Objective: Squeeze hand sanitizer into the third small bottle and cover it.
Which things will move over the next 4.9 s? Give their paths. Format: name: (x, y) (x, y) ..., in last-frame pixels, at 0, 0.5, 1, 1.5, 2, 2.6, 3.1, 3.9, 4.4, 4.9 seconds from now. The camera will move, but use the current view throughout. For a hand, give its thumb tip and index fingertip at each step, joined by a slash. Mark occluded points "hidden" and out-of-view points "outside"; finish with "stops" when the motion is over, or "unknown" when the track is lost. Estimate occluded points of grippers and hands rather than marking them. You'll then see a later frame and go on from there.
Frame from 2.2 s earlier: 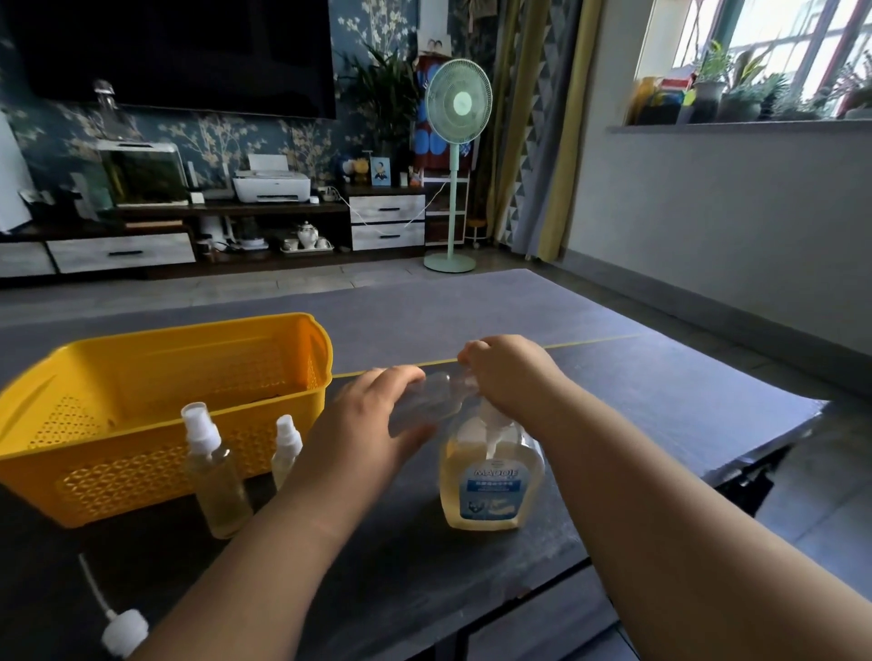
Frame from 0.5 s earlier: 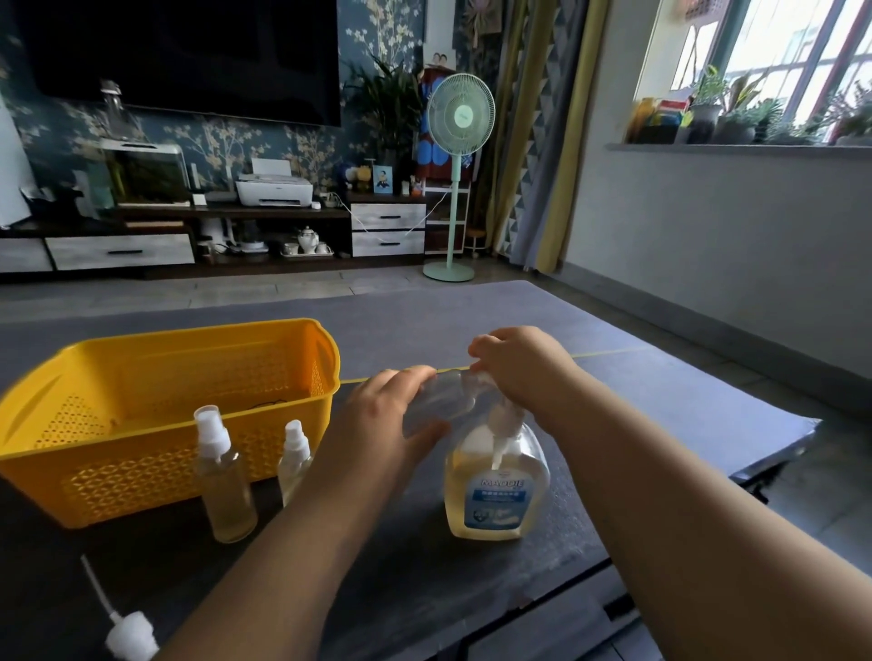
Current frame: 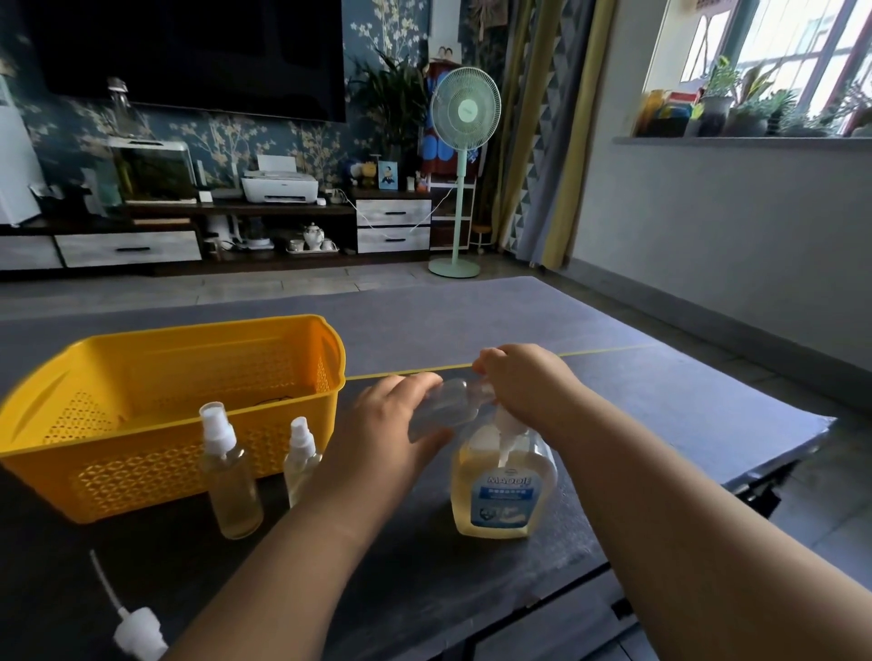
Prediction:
left hand: (455, 416)/(443, 359) (454, 412)/(444, 359) (458, 406)/(441, 348) (453, 412)/(443, 358) (454, 412)/(443, 361) (454, 409)/(445, 354) (453, 403)/(442, 347) (455, 400)/(445, 343) (453, 410)/(447, 352) (456, 400)/(443, 341)
right hand: (500, 372)/(489, 355) (494, 371)/(488, 349) (480, 346)/(490, 355) (491, 377)/(487, 359) (495, 358)/(488, 368) (495, 362)/(487, 348) (492, 339)/(486, 353) (492, 349)/(486, 359) (487, 350)/(477, 370) (488, 339)/(481, 359)

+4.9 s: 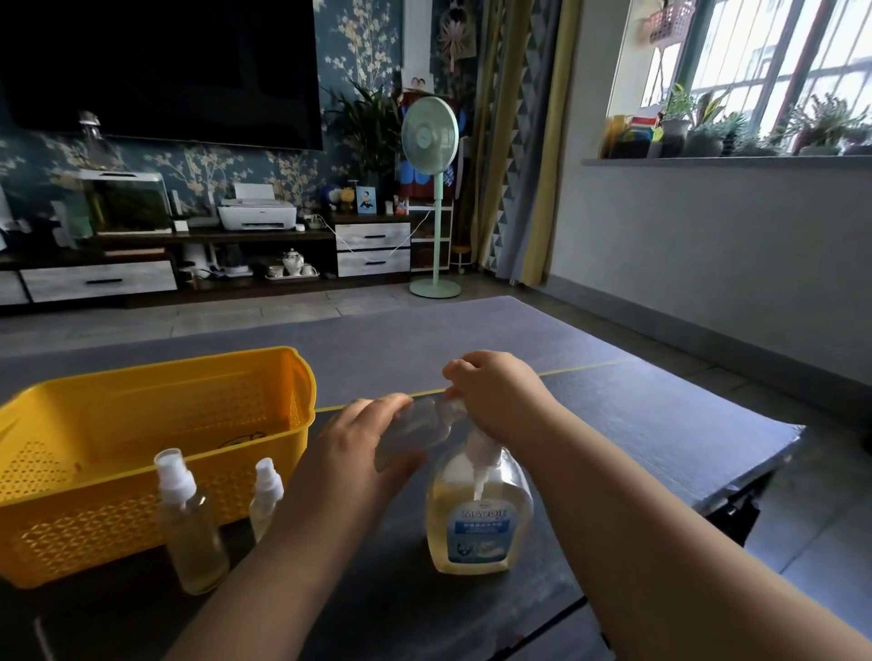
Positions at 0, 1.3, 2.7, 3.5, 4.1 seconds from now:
right hand: (459, 367)/(454, 386) (472, 407)/(458, 385) (466, 392)/(455, 398) (463, 387)/(458, 389) (457, 367)/(456, 391)

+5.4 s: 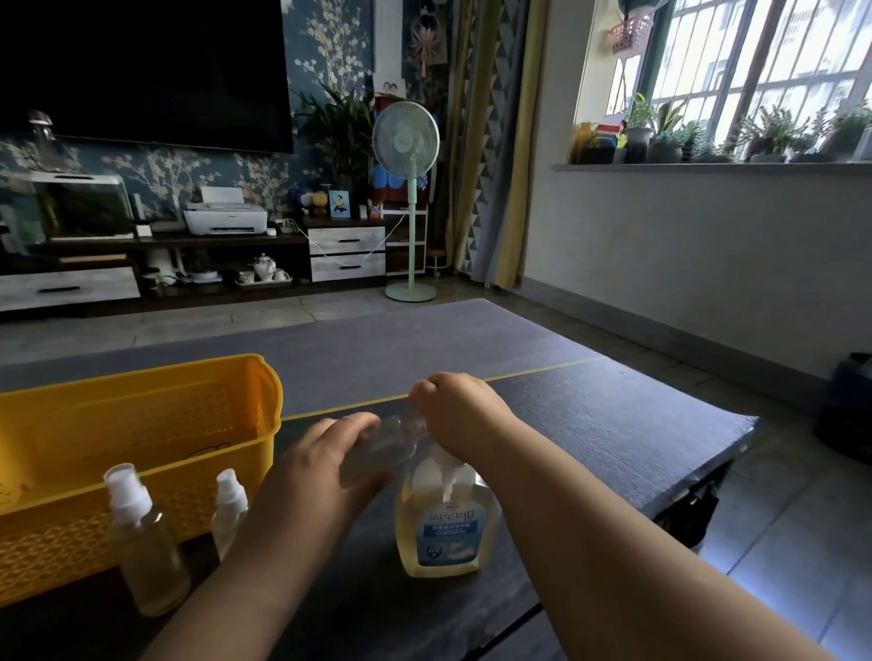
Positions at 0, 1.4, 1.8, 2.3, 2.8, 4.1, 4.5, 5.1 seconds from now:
right hand: (436, 406)/(418, 388) (423, 369)/(423, 392) (436, 408)/(419, 389) (415, 368)/(413, 391) (439, 402)/(427, 388) (420, 363)/(419, 385) (435, 403)/(421, 390) (423, 371)/(419, 388)

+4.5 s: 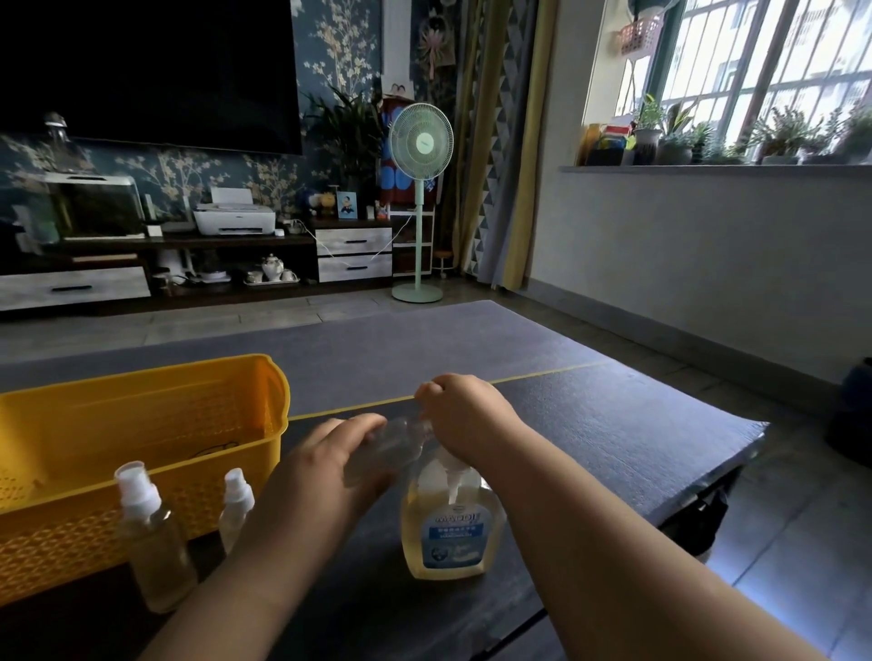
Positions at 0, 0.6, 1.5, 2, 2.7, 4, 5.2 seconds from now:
left hand: (395, 453)/(385, 397) (389, 430)/(375, 372) (398, 440)/(386, 381) (399, 430)/(383, 377) (398, 434)/(386, 384) (393, 451)/(385, 385) (393, 453)/(383, 392)
right hand: (441, 405)/(427, 391) (430, 372)/(425, 389) (439, 384)/(433, 391) (434, 378)/(431, 400) (439, 394)/(431, 402) (433, 381)/(429, 399) (420, 353)/(425, 383)

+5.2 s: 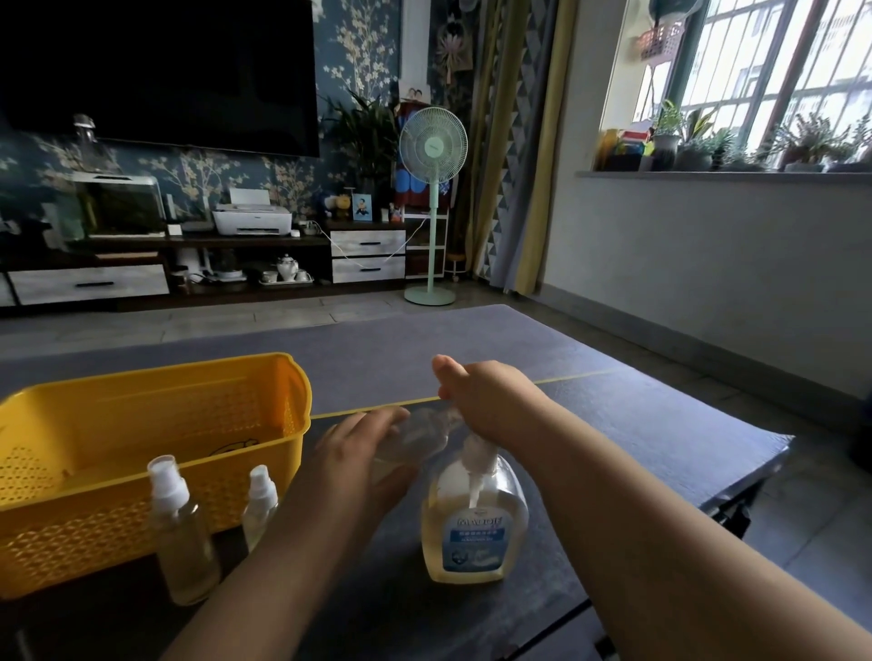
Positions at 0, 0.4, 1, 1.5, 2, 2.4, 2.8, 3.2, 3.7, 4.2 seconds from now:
right hand: (444, 356)/(446, 386) (463, 392)/(455, 400) (466, 379)/(455, 380) (463, 388)/(456, 404) (454, 387)/(452, 408) (455, 379)/(452, 403) (453, 370)/(450, 393) (457, 385)/(449, 409) (453, 371)/(451, 393) (455, 385)/(451, 408)

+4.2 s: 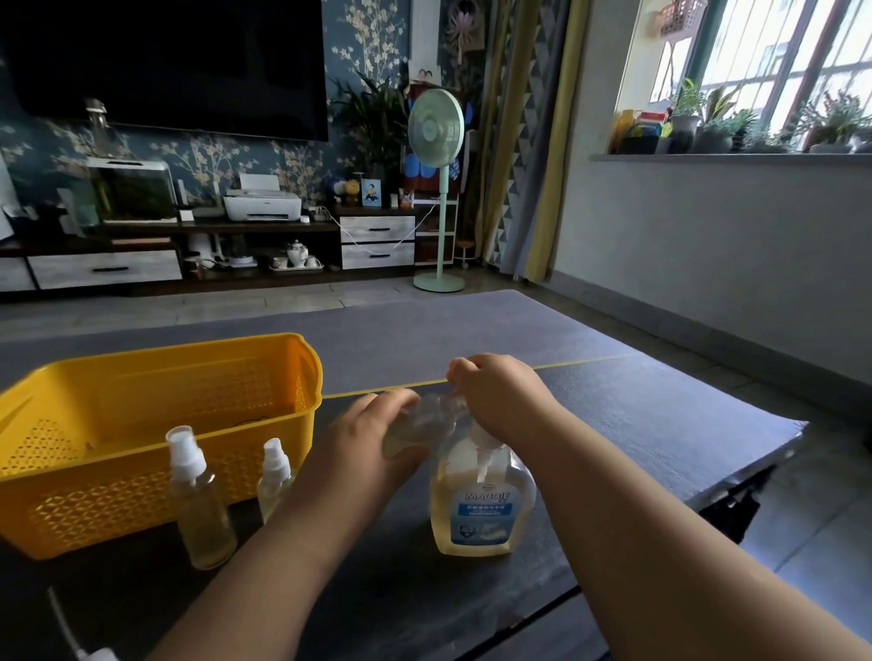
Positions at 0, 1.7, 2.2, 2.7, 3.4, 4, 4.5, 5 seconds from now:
right hand: (464, 363)/(459, 387) (466, 364)/(460, 384) (470, 356)/(464, 370) (468, 361)/(460, 381) (464, 368)/(457, 391) (463, 357)/(459, 378) (466, 361)/(462, 384) (463, 368)/(455, 388)

